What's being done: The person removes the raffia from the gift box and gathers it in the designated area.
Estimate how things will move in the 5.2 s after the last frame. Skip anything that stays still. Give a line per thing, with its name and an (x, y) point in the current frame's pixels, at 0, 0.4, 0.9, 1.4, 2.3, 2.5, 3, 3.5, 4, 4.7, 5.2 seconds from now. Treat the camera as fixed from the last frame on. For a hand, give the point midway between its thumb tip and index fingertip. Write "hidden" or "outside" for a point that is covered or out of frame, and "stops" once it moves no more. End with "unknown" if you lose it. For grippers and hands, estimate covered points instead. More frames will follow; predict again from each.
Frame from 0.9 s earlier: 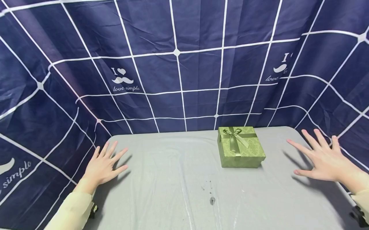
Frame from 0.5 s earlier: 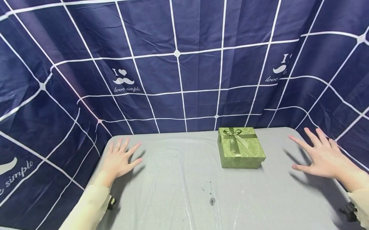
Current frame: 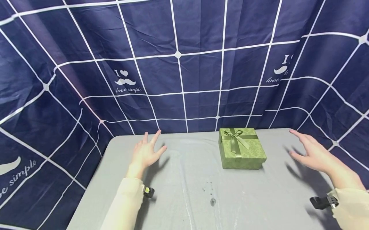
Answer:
green gift box base: (242, 164) (242, 164) (242, 164) (242, 164) (241, 164) (239, 163) (228, 162) (213, 162) (199, 162) (197, 164) (200, 161)
green box lid with ribbon bow: (242, 144) (242, 144) (242, 144) (242, 144) (240, 144) (238, 143) (228, 142) (213, 142) (199, 143) stops
left hand: (168, 139) (181, 132) (205, 133) (224, 138) (230, 141) (228, 140) (218, 137) (204, 138) (191, 140) (188, 146) (189, 147)
right hand: (298, 141) (293, 141) (281, 140) (268, 144) (262, 144) (260, 144) (249, 143) (233, 143) (220, 144) (218, 147) (218, 147)

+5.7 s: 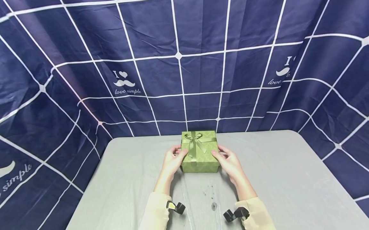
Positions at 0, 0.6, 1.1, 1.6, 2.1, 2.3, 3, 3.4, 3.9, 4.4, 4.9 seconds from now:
green box lid with ribbon bow: (199, 148) (201, 147) (200, 146) (201, 143) (202, 138) (202, 137) (203, 132) (204, 134) (203, 137) (200, 140) (202, 140)
left hand: (190, 149) (191, 148) (191, 148) (188, 143) (187, 140) (187, 140) (187, 138) (185, 137) (186, 139) stops
right hand: (221, 149) (222, 148) (222, 148) (225, 143) (227, 140) (228, 140) (230, 138) (234, 135) (230, 138) (227, 139) (227, 139)

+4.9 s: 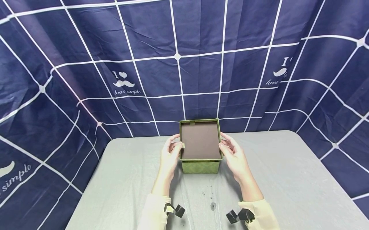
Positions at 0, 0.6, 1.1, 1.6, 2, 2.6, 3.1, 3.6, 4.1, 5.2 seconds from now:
green box lid with ribbon bow: (201, 140) (194, 140) (184, 137) (169, 139) (156, 144) (146, 153) (147, 157) stops
left hand: (186, 140) (181, 138) (171, 137) (157, 137) (143, 141) (134, 151) (136, 155) (138, 156) (138, 155) (161, 136)
right hand: (226, 138) (220, 137) (209, 134) (193, 137) (179, 143) (167, 152) (167, 156) (169, 157) (169, 157) (184, 139)

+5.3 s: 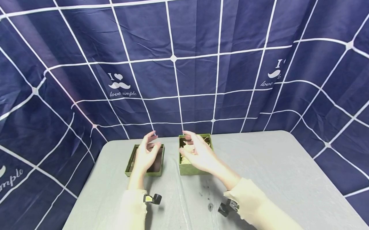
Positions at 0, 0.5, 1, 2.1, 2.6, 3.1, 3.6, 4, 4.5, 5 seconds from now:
left hand: (162, 138) (183, 147) (189, 152) stops
right hand: (187, 141) (203, 146) (199, 147) (196, 151) (194, 153) (191, 153) (188, 156) (189, 157) (190, 156) (194, 153)

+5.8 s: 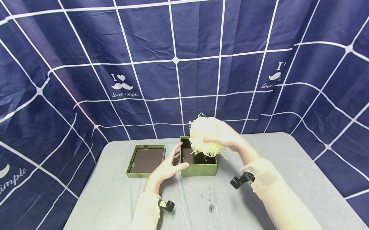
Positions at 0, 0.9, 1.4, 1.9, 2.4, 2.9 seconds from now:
bunch of pale yellow raffia: (206, 136) (226, 127) (241, 130) (247, 142) (247, 154) (248, 155)
right hand: (208, 131) (230, 121) (247, 124) (252, 136) (251, 147) (255, 146)

